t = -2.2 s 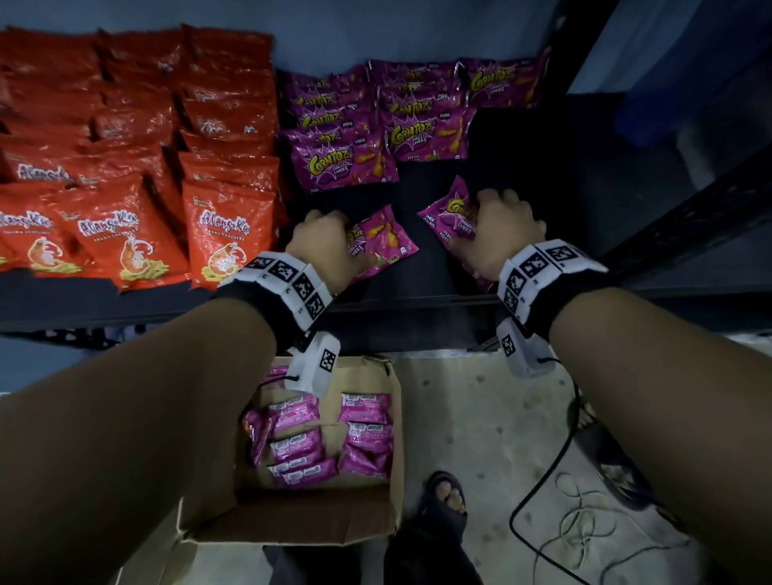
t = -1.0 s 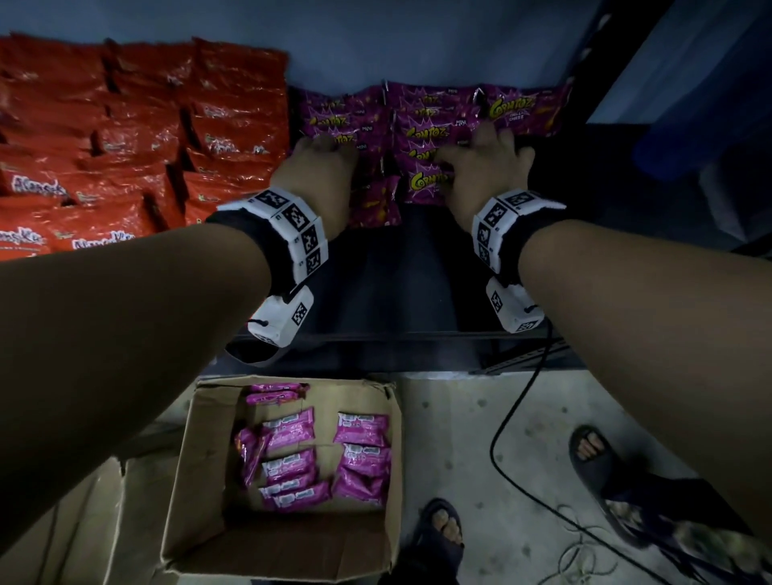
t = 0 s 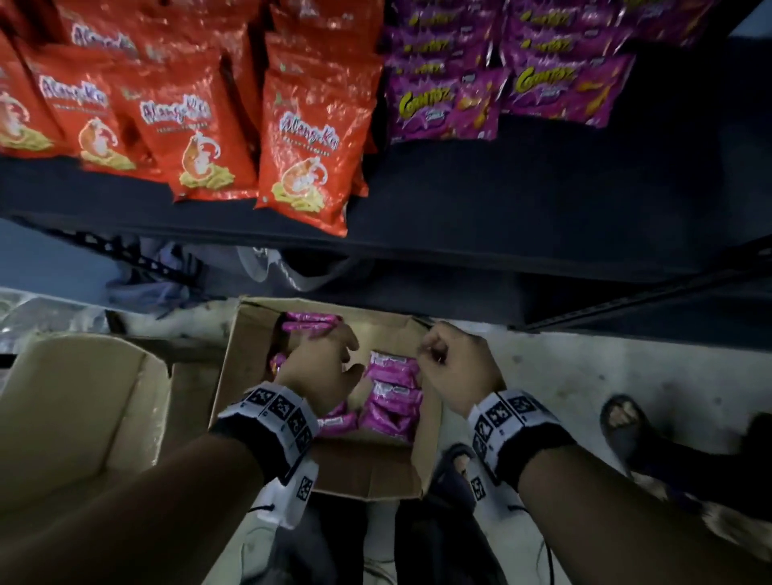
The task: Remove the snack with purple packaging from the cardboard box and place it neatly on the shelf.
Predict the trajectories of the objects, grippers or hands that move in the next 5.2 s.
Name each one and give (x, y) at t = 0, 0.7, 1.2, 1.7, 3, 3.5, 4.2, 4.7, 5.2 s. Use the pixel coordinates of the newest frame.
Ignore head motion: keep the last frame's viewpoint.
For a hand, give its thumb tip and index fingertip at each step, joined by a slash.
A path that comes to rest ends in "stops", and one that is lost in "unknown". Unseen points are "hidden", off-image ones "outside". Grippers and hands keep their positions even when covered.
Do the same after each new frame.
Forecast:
purple Corntoz snack packet: hidden hidden (291, 369) (332, 339) (506, 198) (507, 196) (509, 200) (508, 199) (479, 204)
purple Corntoz snack packet: (393, 368) (378, 364) (379, 367) (403, 338) (567, 198) (576, 186) (636, 176) (623, 165) (608, 183)
left hand: (360, 366)/(354, 349) (298, 379)/(297, 345) (300, 375)/(285, 350) (338, 359)/(320, 325) (540, 226)/(511, 146) (519, 193)/(503, 143) (520, 194)/(503, 149) (522, 195)/(505, 148) (496, 226)/(445, 182)
right hand: (420, 351)/(425, 353) (364, 367)/(373, 371) (371, 371)/(380, 352) (389, 355)/(407, 334) (572, 194)/(590, 160) (557, 189)/(627, 132) (648, 192)/(652, 174) (603, 198)/(645, 161) (582, 206)/(634, 176)

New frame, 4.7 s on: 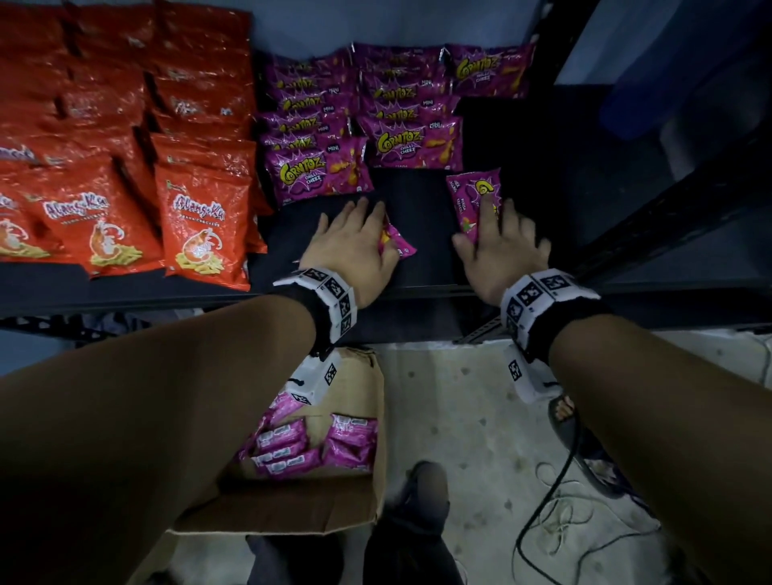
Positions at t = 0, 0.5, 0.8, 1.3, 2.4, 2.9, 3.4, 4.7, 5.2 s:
purple Corntoz snack packet: (388, 241) (364, 249) (349, 214) (342, 193) (316, 193) stops
purple Corntoz snack packet: (474, 203) (467, 218) (430, 199) (398, 161) (412, 159) stops
purple Corntoz snack packet: (280, 435) (280, 435) (280, 435) (280, 435) (280, 435) (280, 435) hidden (352, 333) (370, 220)
purple Corntoz snack packet: (352, 429) (352, 429) (352, 429) (352, 429) (352, 429) (352, 429) (345, 426) (411, 324) (438, 226)
left hand: (392, 239)/(378, 200) (376, 266)/(332, 234) (354, 231)/(333, 189) (315, 187)/(330, 146) (284, 391)/(277, 389) unknown
right hand: (460, 232)/(491, 197) (447, 240)/(487, 209) (427, 196)/(438, 178) (426, 158)/(409, 139) (331, 371)/(334, 374) (327, 431)/(341, 426) (338, 424)/(350, 419) (414, 302)/(428, 312) (420, 248)/(459, 206)

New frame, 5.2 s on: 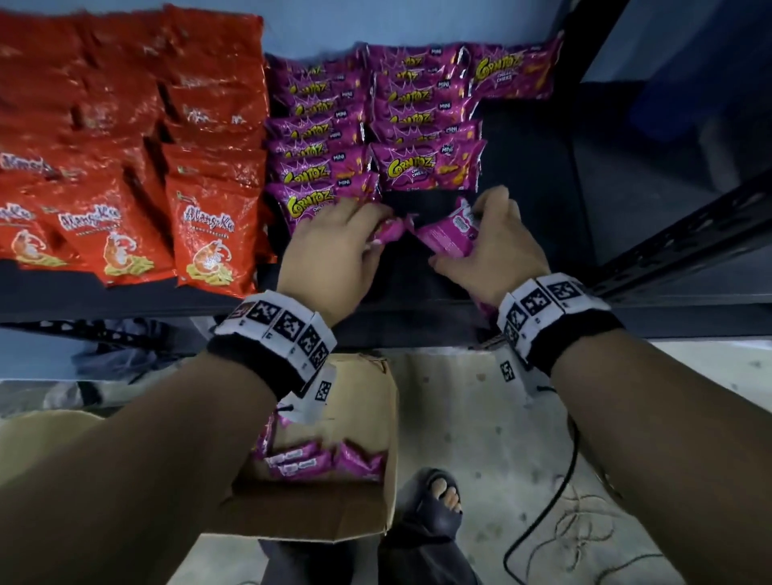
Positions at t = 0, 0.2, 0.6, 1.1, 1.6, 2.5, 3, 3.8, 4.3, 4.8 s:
purple Corntoz snack packet: (381, 230) (389, 264) (363, 265) (361, 267) (362, 268) (360, 225) (349, 219) (315, 231) stops
purple Corntoz snack packet: (452, 236) (451, 238) (453, 239) (476, 249) (456, 233) (421, 195) (402, 186) (425, 191) stops
left hand: (376, 247)/(383, 213) (389, 284)/(395, 235) (401, 281)/(391, 232) (402, 287)/(393, 237) (402, 288)/(393, 238) (345, 236)/(346, 204) (317, 221)/(329, 210) (308, 354)/(306, 345) (275, 428)/(271, 424) (306, 409)/(295, 387)
right hand: (433, 259)/(475, 215) (443, 256)/(472, 217) (451, 260)/(468, 224) (462, 239)/(476, 221) (437, 236)/(466, 194) (441, 205)/(431, 177) (432, 186)/(418, 159) (357, 367)/(357, 369) (318, 445)/(334, 429) (347, 446)/(353, 430)

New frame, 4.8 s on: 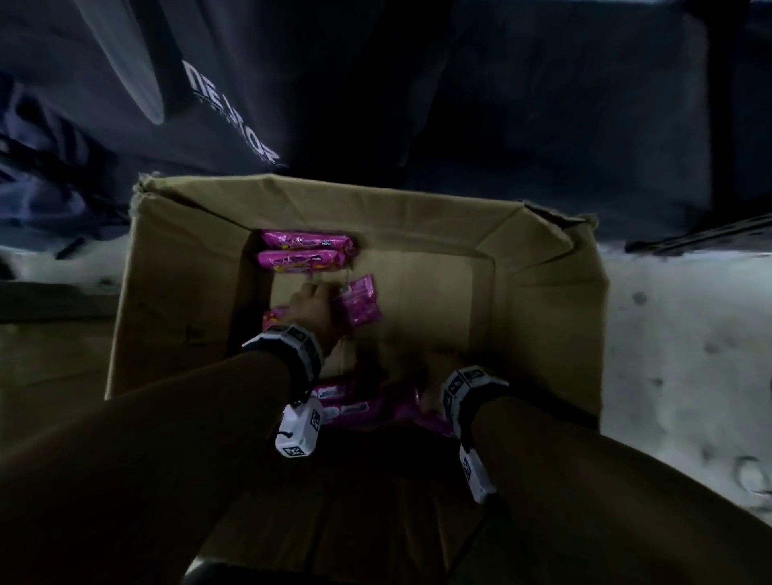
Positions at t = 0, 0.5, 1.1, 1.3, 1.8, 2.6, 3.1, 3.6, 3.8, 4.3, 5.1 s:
purple Corntoz snack packet: (355, 303) (350, 279) hidden hidden hidden hidden hidden hidden hidden hidden hidden
purple Corntoz snack packet: (425, 408) (433, 365) outside hidden hidden hidden hidden hidden hidden hidden hidden
right hand: (419, 386)/(423, 361) (409, 344)/(418, 341) outside unknown

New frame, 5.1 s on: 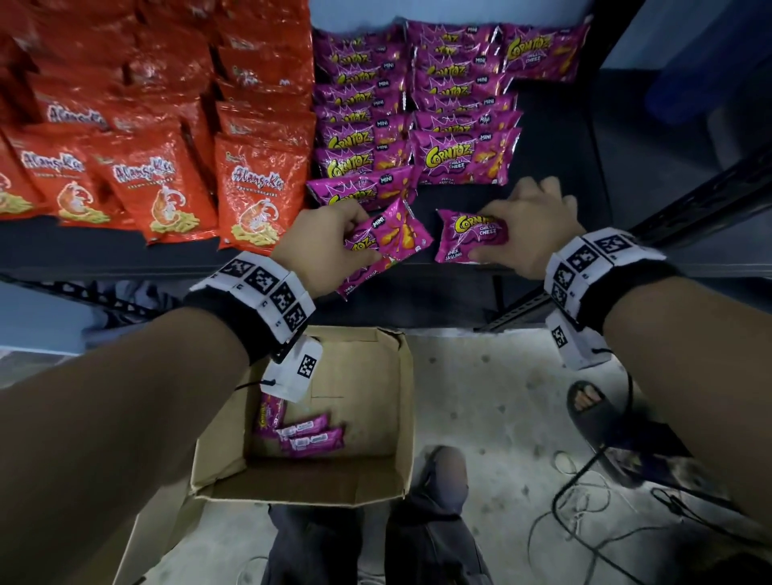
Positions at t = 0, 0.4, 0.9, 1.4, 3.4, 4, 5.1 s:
purple Corntoz snack packet: (386, 244) (386, 217) (387, 204) (385, 209) hidden (359, 209) (359, 209)
purple Corntoz snack packet: (474, 235) (458, 201) (458, 181) (447, 179) hidden (471, 181) (471, 181)
purple Corntoz snack packet: (302, 428) (302, 428) (302, 428) (302, 428) (310, 406) (366, 334) (490, 229)
purple Corntoz snack packet: (314, 443) (314, 443) (314, 443) (314, 443) (311, 424) (396, 335) (578, 170)
left hand: (379, 252)/(366, 226) (373, 222)/(373, 190) (369, 207)/(372, 172) (383, 234)/(373, 228) (297, 408)/(295, 405) (365, 337)/(360, 335) (470, 246)/(474, 236)
right hand: (465, 252)/(479, 212) (455, 226)/(469, 185) (459, 205)/(472, 163) (445, 202)/(463, 187) (328, 422)/(331, 415) (420, 316)/(427, 315) (560, 194)/(559, 166)

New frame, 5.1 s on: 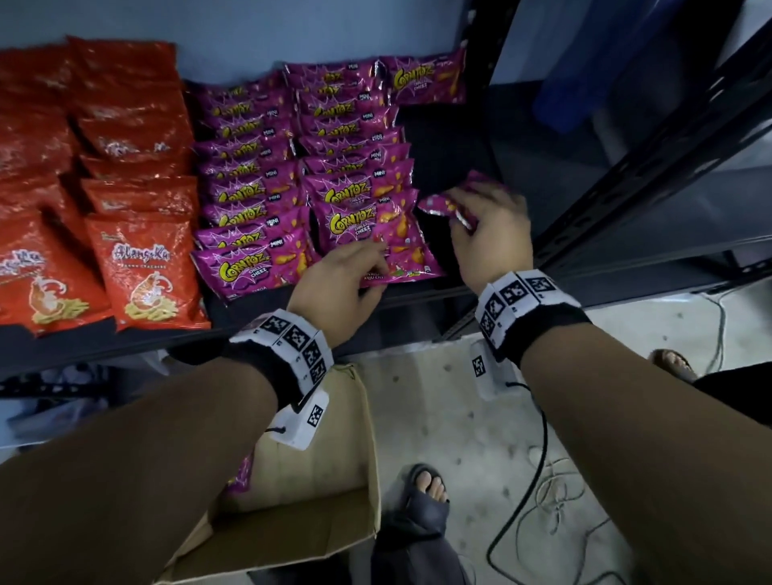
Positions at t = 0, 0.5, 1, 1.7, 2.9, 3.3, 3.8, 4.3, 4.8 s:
purple Corntoz snack packet: (398, 264) (396, 272) (392, 272) (335, 143) (356, 95) (399, 87) (451, 91) (414, 102) (415, 98)
purple Corntoz snack packet: (461, 203) (465, 207) (455, 154) (428, 82) hidden hidden (422, 77) stops
left hand: (380, 284)/(382, 274) (389, 287)/(385, 257) (389, 282)/(377, 247) (344, 163)/(334, 130) (338, 109)/(308, 133) (342, 132)/(323, 124) (407, 249)/(402, 240) (399, 246)/(396, 237) (390, 245)/(386, 247)
right hand: (458, 221)/(453, 193) (455, 212)/(511, 200) (466, 154)/(478, 137) (455, 85)/(456, 78) (377, 97)/(394, 101) (394, 96)/(413, 76) (483, 95)/(477, 98) (445, 81)/(452, 85) (434, 100)/(432, 89)

